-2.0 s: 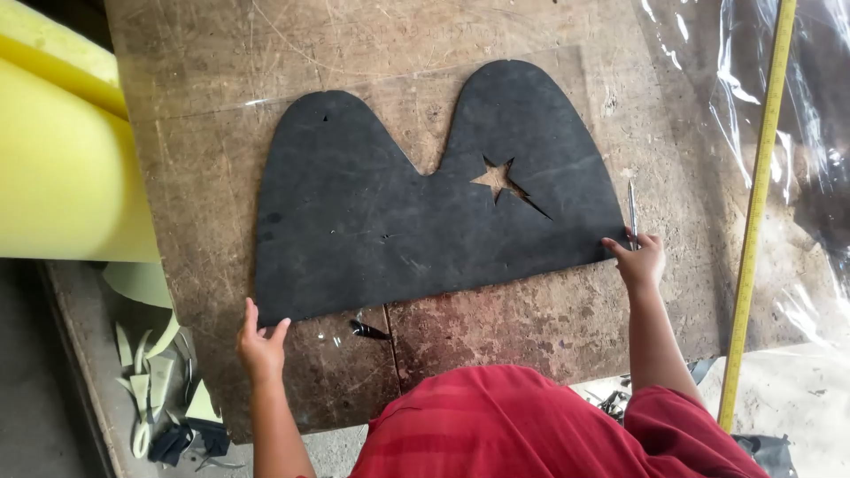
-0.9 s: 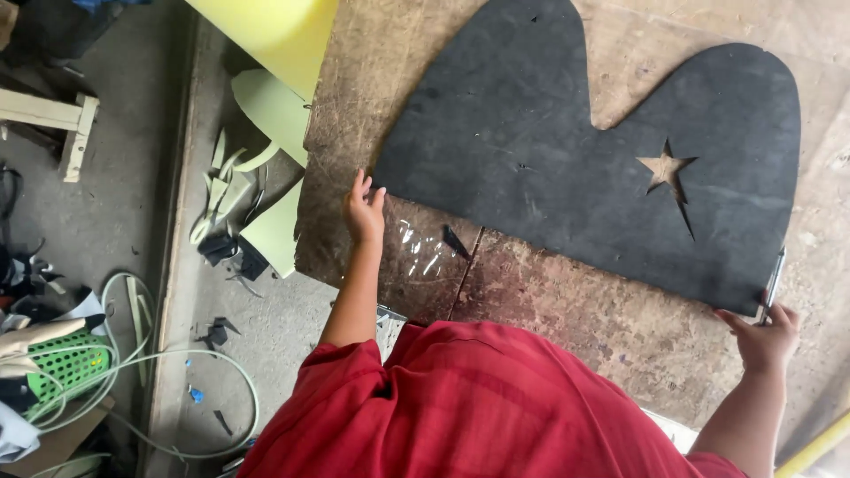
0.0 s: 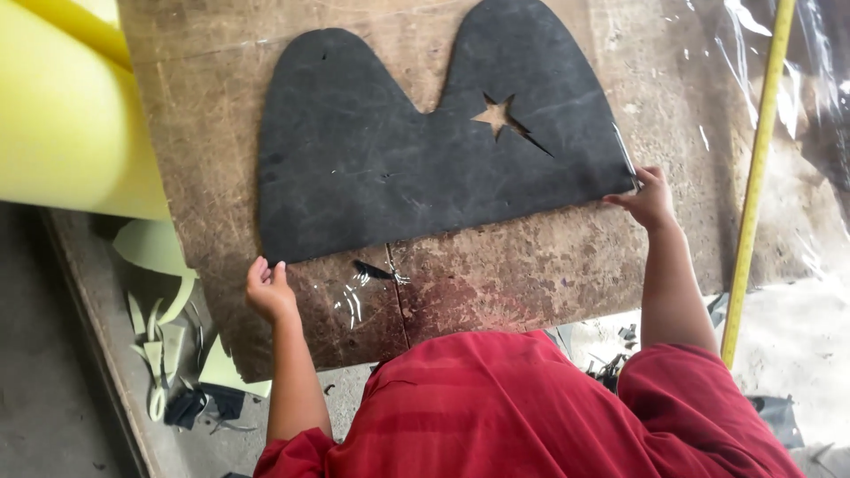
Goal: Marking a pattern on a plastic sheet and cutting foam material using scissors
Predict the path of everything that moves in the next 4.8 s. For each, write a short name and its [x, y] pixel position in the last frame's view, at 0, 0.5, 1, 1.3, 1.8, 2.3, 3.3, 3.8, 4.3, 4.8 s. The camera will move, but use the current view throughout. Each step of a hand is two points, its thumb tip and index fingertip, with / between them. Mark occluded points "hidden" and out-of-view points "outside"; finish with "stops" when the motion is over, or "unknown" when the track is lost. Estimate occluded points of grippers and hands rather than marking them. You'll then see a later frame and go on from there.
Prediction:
black foam template with star cutout: [436, 157] [434, 151] [417, 134] stops
ballpoint pen with black cap: [626, 157] [621, 151] [523, 61] [316, 107] [240, 183] [244, 37] [260, 70] [259, 49] outside outside
left hand: [283, 263]/[259, 256] [348, 192]/[324, 174] [366, 176]/[338, 155] [368, 177]/[343, 152] [367, 178]/[344, 156] [378, 182]/[345, 147] [370, 156]/[345, 114] [347, 111]/[341, 89] [361, 156]/[337, 88] [359, 155]/[347, 77]
right hand: [604, 198]/[626, 164] [600, 196]/[623, 159] [534, 107]/[523, 87] [300, 110]/[314, 127] [236, 200]/[248, 200] [236, 50]/[251, 56] [257, 99]/[275, 95] [256, 60]/[276, 64] [310, 2]/[320, 11] [321, 3]/[326, 17]

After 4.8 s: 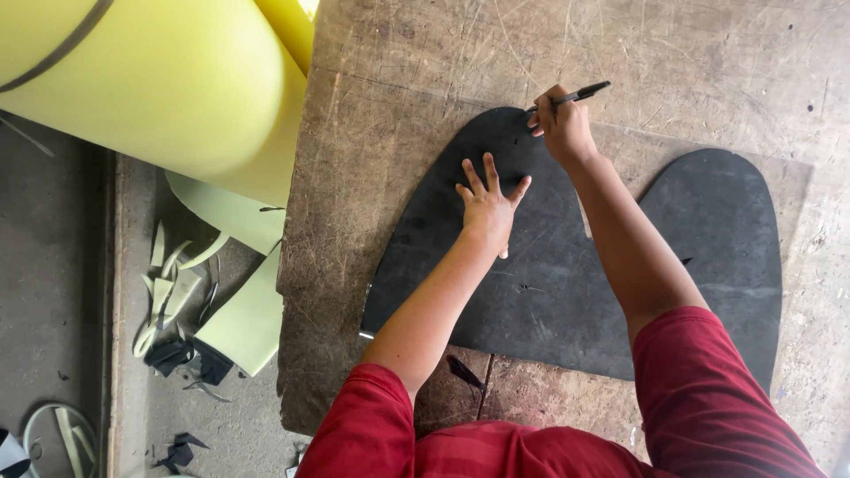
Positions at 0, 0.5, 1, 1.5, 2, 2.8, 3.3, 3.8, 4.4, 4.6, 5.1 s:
ballpoint pen with black cap: [568, 97] [570, 103] [576, 107] [615, 250] [604, 202] [615, 223] [676, 159] [699, 120] [737, 126] [771, 138] [775, 142]
left hand: [503, 257]/[528, 175] [501, 257]/[527, 175] [500, 254]/[526, 177] [496, 255]/[518, 176] [498, 250]/[521, 169] [605, 323]/[615, 267] [606, 323]/[617, 265] [595, 317]/[624, 260] [602, 321]/[633, 251] stops
right hand: [542, 97]/[538, 109] [546, 100]/[539, 110] [549, 101]/[545, 107] [594, 235]/[593, 241] [584, 199]/[585, 206] [593, 229]/[595, 230] [647, 178]/[653, 177] [672, 138]/[681, 141] [712, 137]/[711, 147] [742, 138]/[734, 149] [741, 142]/[735, 143]

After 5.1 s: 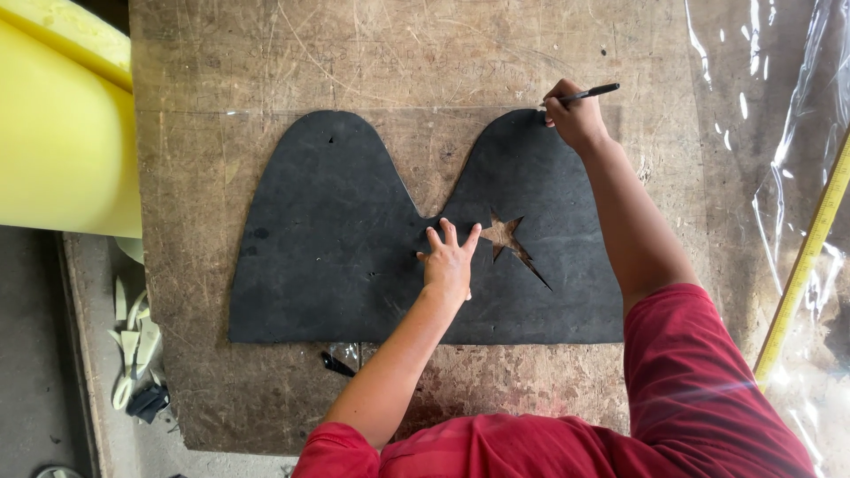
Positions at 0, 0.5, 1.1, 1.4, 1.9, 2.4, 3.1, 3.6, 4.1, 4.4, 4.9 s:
black foam template with star cutout: [418, 250] [418, 250] [418, 250] [418, 250] [418, 250] [418, 250] [412, 271] [539, 214] outside [766, 310] [766, 310]
ballpoint pen with black cap: [579, 96] [576, 92] [584, 91] [628, 153] [651, 258] [625, 185] [594, 335] [624, 308] [657, 278] [680, 258] [597, 108]
left hand: [465, 298]/[478, 225] [465, 299]/[478, 225] [466, 297]/[477, 224] [464, 296]/[473, 225] [461, 298]/[471, 226] [460, 297]/[470, 225] [440, 320]/[420, 288] [325, 317]/[305, 307] [319, 297]/[297, 286] [323, 296]/[300, 285] [326, 294]/[304, 282]
right hand: [552, 102]/[546, 104] [551, 105]/[547, 110] [559, 104]/[555, 109] [596, 154]/[597, 156] [621, 255]/[625, 260] [602, 181]/[609, 187] [587, 315]/[613, 326] [789, 364]/[785, 367] [800, 353]/[820, 369] [648, 220]/[645, 223] [551, 90]/[566, 112]

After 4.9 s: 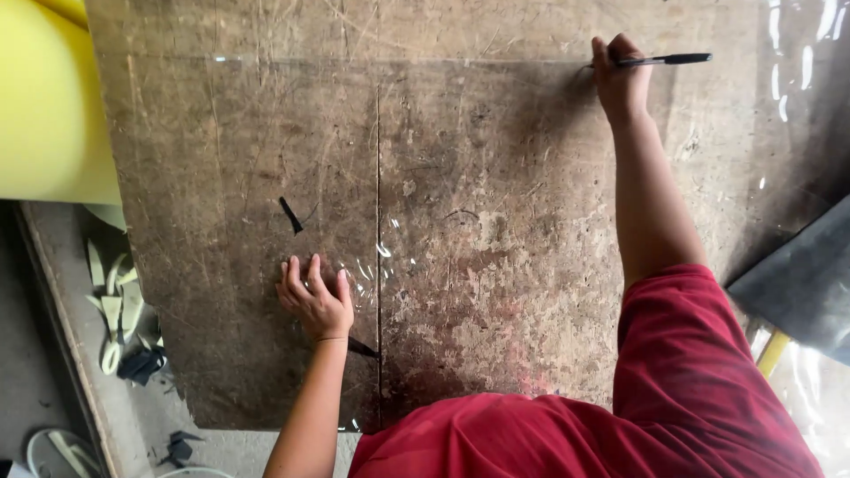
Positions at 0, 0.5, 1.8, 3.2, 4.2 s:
ballpoint pen with black cap: [648, 61] [645, 62] [422, 16] [587, 65] outside
clear plastic sheet: [432, 239] [432, 239] [432, 239] [430, 241] [525, 106]
left hand: [341, 270]/[316, 258] [340, 271]/[315, 258] [348, 268]/[320, 255] [258, 442]/[236, 453] unknown
right hand: [595, 37]/[612, 64] [597, 37]/[611, 65] [373, 37]/[373, 46] [553, 79]/[555, 66] outside

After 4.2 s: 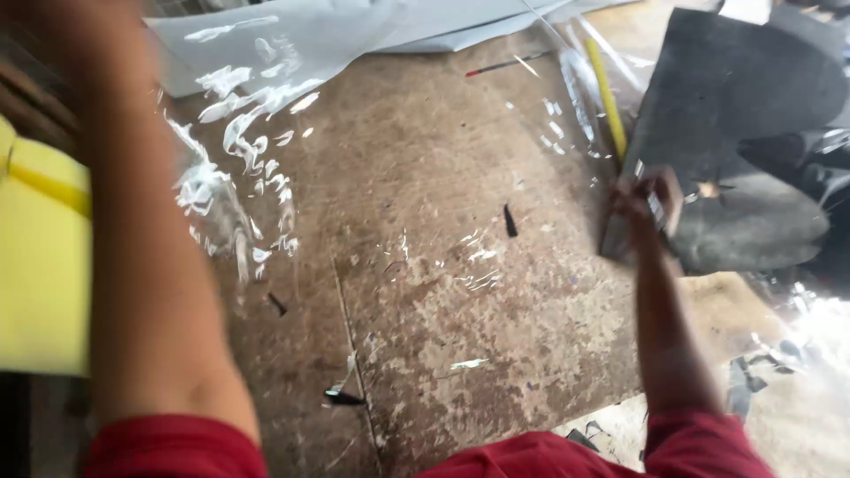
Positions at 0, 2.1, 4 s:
black foam template with star cutout: [724, 146] [807, 146] [841, 116]
ballpoint pen with black cap: [653, 219] [579, 312] [579, 312]
clear plastic sheet: [398, 173] [379, 234] [354, 250]
right hand: [619, 178]/[637, 186] [839, 142]/[825, 142] [846, 154]/[841, 164]

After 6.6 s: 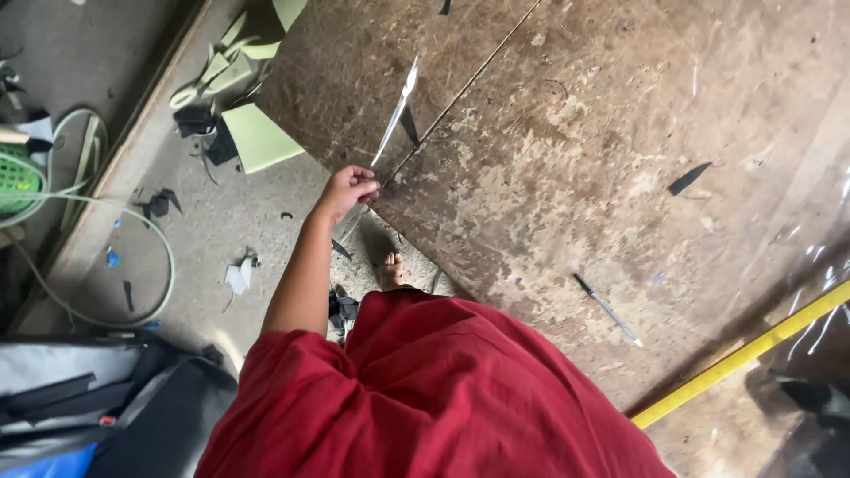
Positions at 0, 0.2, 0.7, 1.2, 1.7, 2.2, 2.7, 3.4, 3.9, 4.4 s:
clear plastic sheet: [531, 113] [532, 120] [500, 155] [507, 168] [507, 169] [508, 168] [501, 159] [498, 146] [498, 142] [493, 136]
large dark-handled scissors: hidden [743, 382] [424, 291] [420, 268] [410, 249] [396, 220] [391, 202] [382, 171] [374, 135] [373, 102]
left hand: [374, 186]/[369, 172] [373, 200]/[380, 165] [383, 210]/[394, 194] [374, 220]/[383, 198] [372, 223]/[381, 200] [370, 228]/[378, 206] [365, 231]/[373, 208] [346, 235]/[357, 214] [339, 237]/[349, 215] [331, 236]/[340, 214]

